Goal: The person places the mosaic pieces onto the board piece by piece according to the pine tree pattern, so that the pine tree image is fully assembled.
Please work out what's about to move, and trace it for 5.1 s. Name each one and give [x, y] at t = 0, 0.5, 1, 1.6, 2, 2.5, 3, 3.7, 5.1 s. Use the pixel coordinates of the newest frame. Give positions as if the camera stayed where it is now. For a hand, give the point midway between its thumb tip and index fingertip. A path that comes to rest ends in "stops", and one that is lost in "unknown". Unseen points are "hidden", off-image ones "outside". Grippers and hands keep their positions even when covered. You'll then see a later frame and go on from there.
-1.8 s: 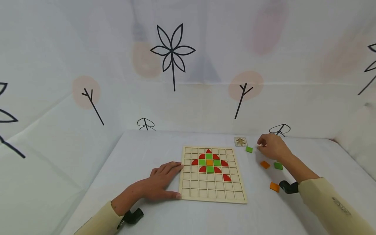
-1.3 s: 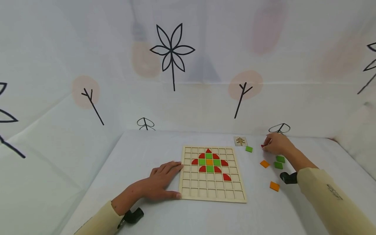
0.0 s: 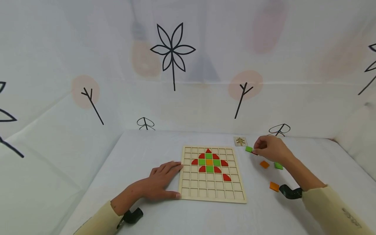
red quarter-circle tile: [254, 153] [235, 158] [218, 165] [200, 171] [196, 175] stops
right hand: [259, 152] [242, 157] [224, 164] [207, 170] [201, 172] [200, 174] [217, 157] [249, 145] [254, 150]

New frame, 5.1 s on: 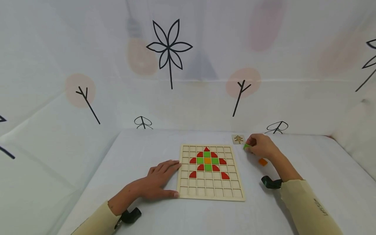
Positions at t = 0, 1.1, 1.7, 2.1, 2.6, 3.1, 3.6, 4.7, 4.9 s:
green square tile: [247, 147] [216, 158] [205, 167] [201, 173] stops
right hand: [253, 148] [222, 156] [210, 167] [206, 172] [207, 174] [216, 169] [243, 160] [290, 157] [289, 159]

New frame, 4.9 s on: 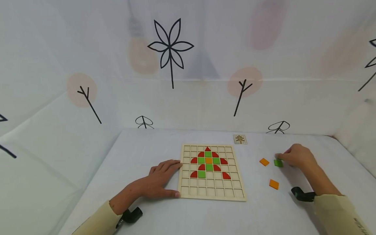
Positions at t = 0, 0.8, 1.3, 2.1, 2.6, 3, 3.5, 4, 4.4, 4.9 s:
green square tile: [279, 157] [275, 153] [272, 151] [248, 153] [230, 160] [219, 170] [217, 175] stops

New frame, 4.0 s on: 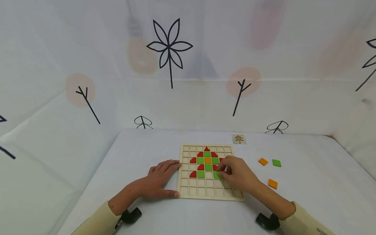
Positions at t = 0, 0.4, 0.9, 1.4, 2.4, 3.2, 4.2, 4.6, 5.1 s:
orange square tile: [263, 161] [263, 161] hidden hidden [257, 158] [237, 158] [213, 172] [210, 174] [209, 175]
right hand: [224, 174] [226, 172] [252, 160] [268, 162] [262, 160] [243, 159] [219, 171] [216, 174] [216, 174]

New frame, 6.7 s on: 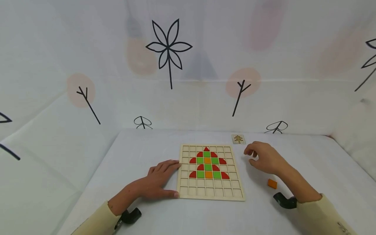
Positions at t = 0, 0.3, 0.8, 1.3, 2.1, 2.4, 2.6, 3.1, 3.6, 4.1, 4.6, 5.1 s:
green square tile: hidden hidden [275, 160] [273, 161] [254, 161] [244, 164] [236, 168] [222, 179] [212, 182] [210, 182] stops
right hand: [252, 159] [266, 158] [281, 161] [277, 164] [255, 166] [246, 169] [239, 173] [225, 183] [214, 185] [212, 186] [212, 185] [235, 174]

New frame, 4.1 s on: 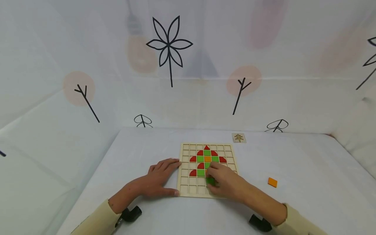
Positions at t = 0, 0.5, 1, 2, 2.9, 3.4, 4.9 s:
orange square tile: [273, 182] [273, 182] [273, 182] [273, 182] [270, 183] [253, 184] [212, 189]
right hand: [212, 185] [212, 184] [236, 173] [275, 182] [274, 186] [258, 188] [216, 192]

